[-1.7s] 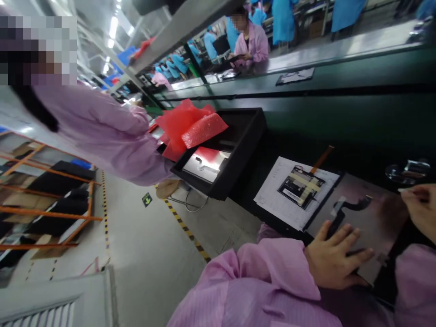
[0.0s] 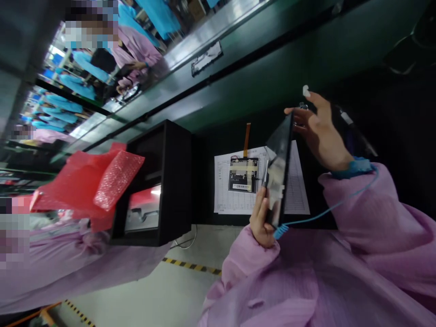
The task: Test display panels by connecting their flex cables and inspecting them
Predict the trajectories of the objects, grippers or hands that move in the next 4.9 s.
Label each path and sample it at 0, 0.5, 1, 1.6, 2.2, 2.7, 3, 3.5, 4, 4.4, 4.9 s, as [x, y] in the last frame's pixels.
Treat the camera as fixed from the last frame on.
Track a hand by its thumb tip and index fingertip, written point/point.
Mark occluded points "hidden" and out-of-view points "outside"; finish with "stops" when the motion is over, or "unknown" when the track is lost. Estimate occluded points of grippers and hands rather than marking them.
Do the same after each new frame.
silver display panel with black flex cable: [279, 171] [280, 171] [293, 173] stops
small white tape strip: [306, 91] [308, 94] [329, 115] [310, 153] [282, 153] [279, 154] [280, 155] [284, 154] stops
right hand: [307, 115]/[302, 96] [290, 137]/[302, 95] [305, 152]/[324, 117] [313, 150]/[309, 155] [285, 153]/[284, 154] [285, 152]/[283, 153] [286, 153]/[286, 156] [290, 151]/[291, 154] [291, 151]/[291, 154] [291, 152]/[292, 155] [292, 151]/[291, 144]

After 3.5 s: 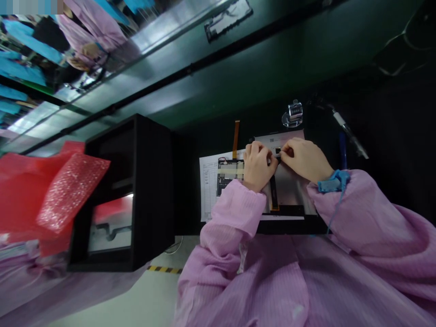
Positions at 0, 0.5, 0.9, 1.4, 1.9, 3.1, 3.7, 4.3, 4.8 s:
small white tape strip: [277, 155] [277, 154] [278, 154] [279, 153] [279, 153] [279, 156] [279, 156] [285, 152] [274, 143]
left hand: [269, 156]/[270, 159] [273, 154]/[272, 157] [273, 154]/[272, 156] [273, 151]/[270, 150] [265, 153]/[270, 147] [258, 154]/[255, 146] [280, 174]/[274, 150] [267, 160]/[240, 130] [252, 181]/[255, 158]
right hand: [283, 152]/[283, 155] [283, 152]/[284, 155] [283, 153]/[284, 156] [285, 152]/[283, 144] [290, 151]/[284, 141] [303, 135]/[303, 124] [292, 130]/[303, 130] [312, 117]/[326, 119] unknown

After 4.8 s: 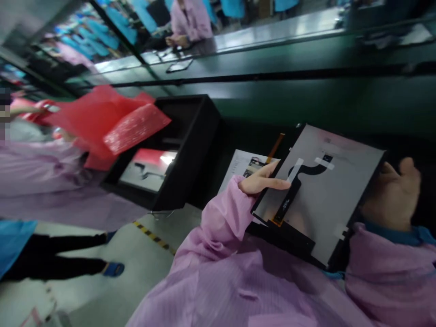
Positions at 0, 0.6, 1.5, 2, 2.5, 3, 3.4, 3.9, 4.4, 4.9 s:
silver display panel with black flex cable: [319, 193] [197, 117] [188, 110] [182, 113] [177, 116] stops
left hand: [294, 184]/[297, 169] [191, 122]/[186, 126] [175, 116]/[173, 110] unknown

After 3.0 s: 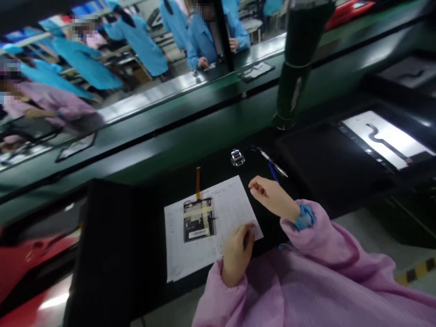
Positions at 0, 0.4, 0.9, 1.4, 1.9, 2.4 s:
left hand: [251, 231]/[256, 228] [250, 229]/[254, 229] [249, 229]/[254, 229] [249, 227]/[256, 225] [251, 227]/[255, 222] [228, 236]/[234, 228]
right hand: [253, 190]/[250, 190] [364, 164]/[372, 157] unknown

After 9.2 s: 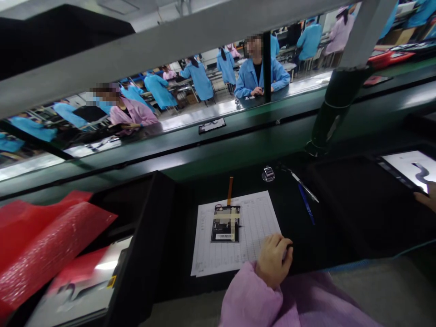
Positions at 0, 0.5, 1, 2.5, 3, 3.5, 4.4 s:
silver display panel with black flex cable: hidden hidden hidden [370, 163] [253, 210] [261, 218] [266, 217]
left hand: [288, 248]/[293, 245] [289, 248]/[293, 245] [288, 247]/[293, 244] [297, 249]/[289, 217] [273, 239]/[278, 229] [244, 219]/[249, 220] [228, 197]/[225, 185]

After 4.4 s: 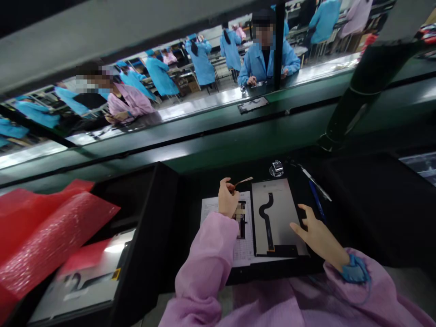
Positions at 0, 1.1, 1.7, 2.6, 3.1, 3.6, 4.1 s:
blue pen: [317, 200] hidden [312, 199] [304, 222] [334, 224] [295, 245] [292, 246]
blue pen cap: hidden hidden [306, 217] [281, 227] [245, 199] [252, 202] [252, 203]
amber tape strip: [243, 181] [226, 178] hidden hidden hidden hidden hidden
left hand: [234, 191]/[231, 179] [230, 182]/[236, 184] [234, 189]/[230, 182] [282, 232]/[282, 232] [242, 200]/[247, 202] [254, 206]/[254, 203] [254, 206]/[254, 203]
right hand: [292, 220]/[298, 205] [285, 190]/[285, 184] [306, 205]/[307, 208] [283, 221]/[285, 230] [324, 215]/[319, 213] [276, 235]/[287, 248] [275, 237]/[284, 250]

